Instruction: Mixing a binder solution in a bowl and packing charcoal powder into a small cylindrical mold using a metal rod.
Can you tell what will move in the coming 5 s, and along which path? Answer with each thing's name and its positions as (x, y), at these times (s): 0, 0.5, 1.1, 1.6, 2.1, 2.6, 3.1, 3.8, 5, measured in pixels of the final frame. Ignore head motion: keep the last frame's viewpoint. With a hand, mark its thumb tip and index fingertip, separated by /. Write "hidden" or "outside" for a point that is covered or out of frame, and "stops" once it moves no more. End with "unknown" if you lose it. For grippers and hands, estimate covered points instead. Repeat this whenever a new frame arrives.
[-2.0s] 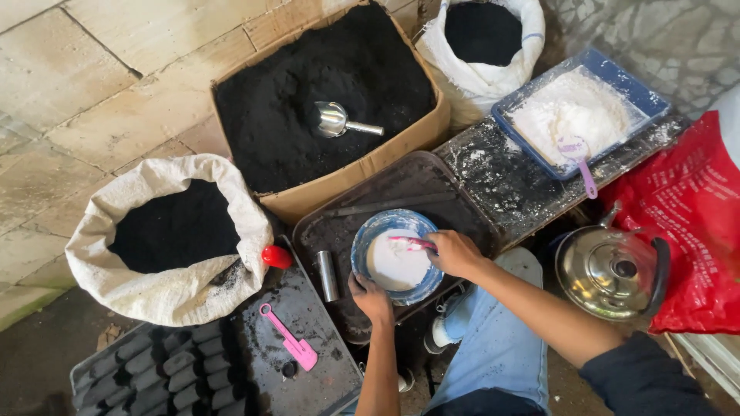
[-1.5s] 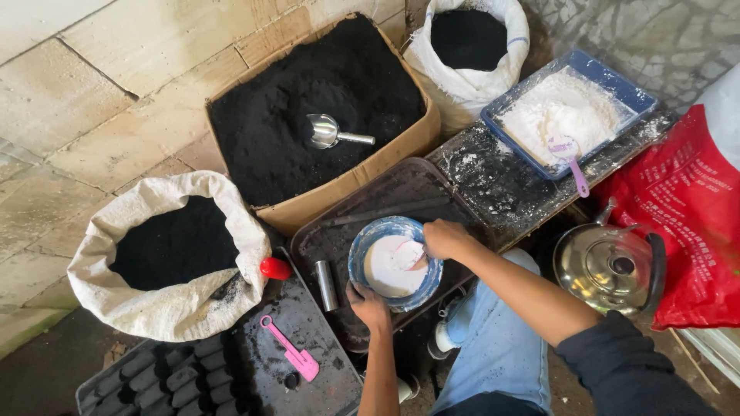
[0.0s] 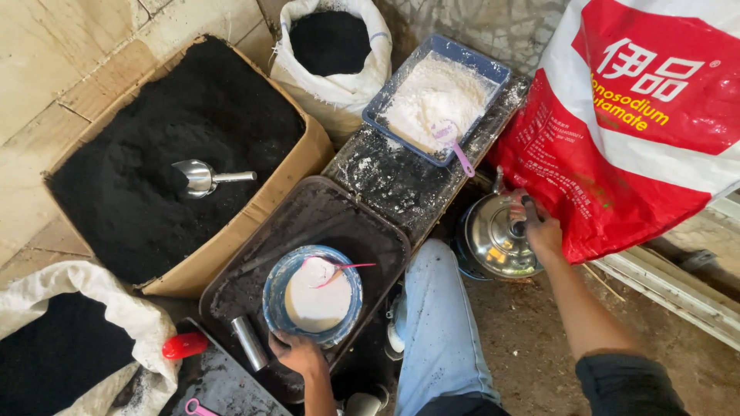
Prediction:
steel kettle with black handle: (504, 236) (520, 242) (428, 279) (391, 297) (370, 307) (368, 313) (378, 304) (517, 261) (508, 226)
right hand: (530, 202)/(533, 206) (547, 215)/(578, 245) (415, 260)/(436, 253) (347, 290)/(394, 279) (302, 302)/(343, 299) (288, 308)/(327, 296) (295, 305)/(313, 271) (535, 194)/(570, 231) (527, 195)/(540, 208)

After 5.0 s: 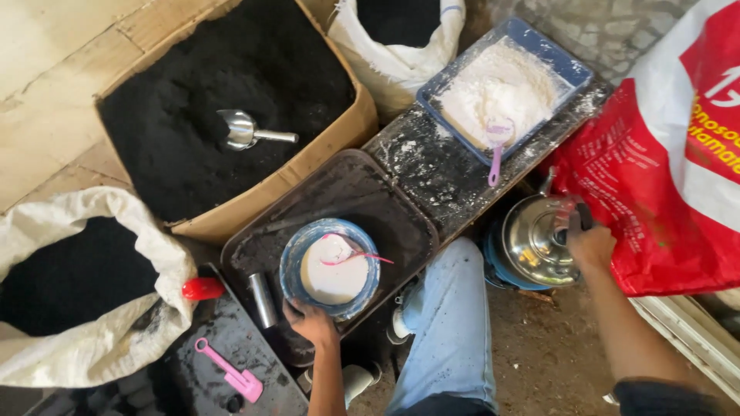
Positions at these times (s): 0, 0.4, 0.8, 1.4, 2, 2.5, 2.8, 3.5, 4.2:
pink plastic mixing spoon: (356, 254) (356, 254) (348, 254) (346, 241) (347, 251) (335, 277) (371, 272) (362, 243) (366, 278)
left hand: (292, 298)/(288, 297) (294, 294)/(289, 294) (293, 298)/(291, 293) (304, 297)/(303, 289) (299, 296)/(302, 287) (297, 299)/(299, 290) (298, 299)/(299, 292) stops
right hand: (575, 213)/(585, 229) (365, 266)/(371, 245) (363, 257)/(367, 260) (353, 232)/(359, 238) (347, 248)/(355, 247) (350, 280)/(349, 277) (389, 275)/(379, 269) (375, 247)/(375, 250) (383, 281)/(384, 291)

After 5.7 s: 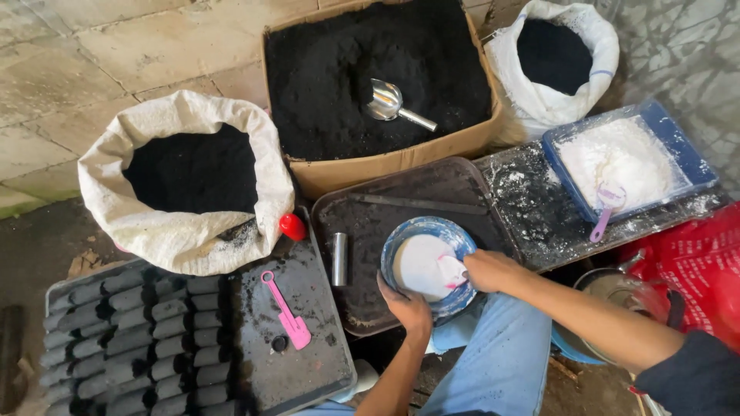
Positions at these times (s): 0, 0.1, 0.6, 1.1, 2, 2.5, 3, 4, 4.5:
pink plastic mixing spoon: (461, 275) (455, 281) (434, 265) (463, 268) (438, 276) (451, 252) (452, 239) (447, 253) (450, 249)
left hand: (395, 289)/(376, 273) (394, 289)/(375, 272) (419, 271)/(406, 243) (450, 266)/(441, 244) (385, 256)/(381, 243) (393, 253)/(383, 240) (392, 254)/(389, 246) (399, 269)/(389, 256) (367, 262)/(354, 262)
right hand: (465, 277)/(475, 281) (459, 281)/(469, 287) (437, 267)/(441, 257) (422, 334)/(388, 301) (446, 278)/(450, 280) (463, 258)/(465, 254) (461, 244)/(467, 244) (459, 266)/(446, 255) (460, 260)/(454, 255)

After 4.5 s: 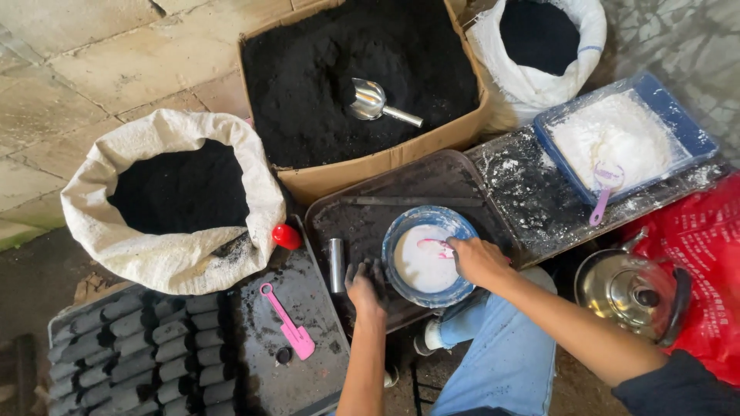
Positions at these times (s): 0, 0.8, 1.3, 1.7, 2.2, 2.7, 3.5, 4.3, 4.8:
pink plastic mixing spoon: (446, 245) (433, 231) (435, 270) (462, 249) (449, 238) (463, 269) (419, 248) (425, 230) (449, 271)
left hand: (363, 265)/(351, 265) (389, 262)/(385, 256) (383, 263)/(382, 255) (387, 260)/(381, 254) (387, 262)/(381, 257) (384, 262)/(379, 259) (379, 260)/(377, 255) stops
right hand: (456, 255)/(451, 251) (439, 233)/(441, 235) (450, 271)/(445, 272) (481, 253)/(463, 246) (463, 243)/(462, 249) (474, 260)/(479, 264) (426, 249)/(422, 248) (428, 233)/(432, 233) (460, 272)/(448, 271)

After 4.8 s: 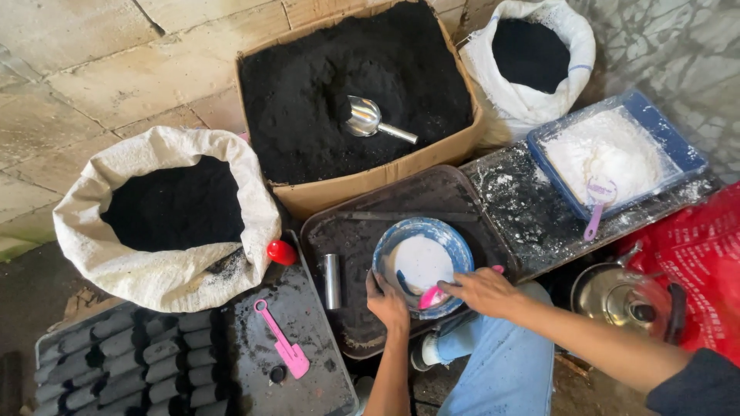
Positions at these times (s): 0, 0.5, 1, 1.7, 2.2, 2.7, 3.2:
pink plastic mixing spoon: (447, 289) (432, 235) (422, 285) (443, 249) (424, 273) (446, 237) (420, 267)
right hand: (459, 290)/(446, 288) (441, 245)/(438, 239) (436, 287)/(439, 293) (453, 258)/(454, 268) (428, 283)/(434, 283) (460, 248)/(454, 246) (433, 271)/(434, 273)

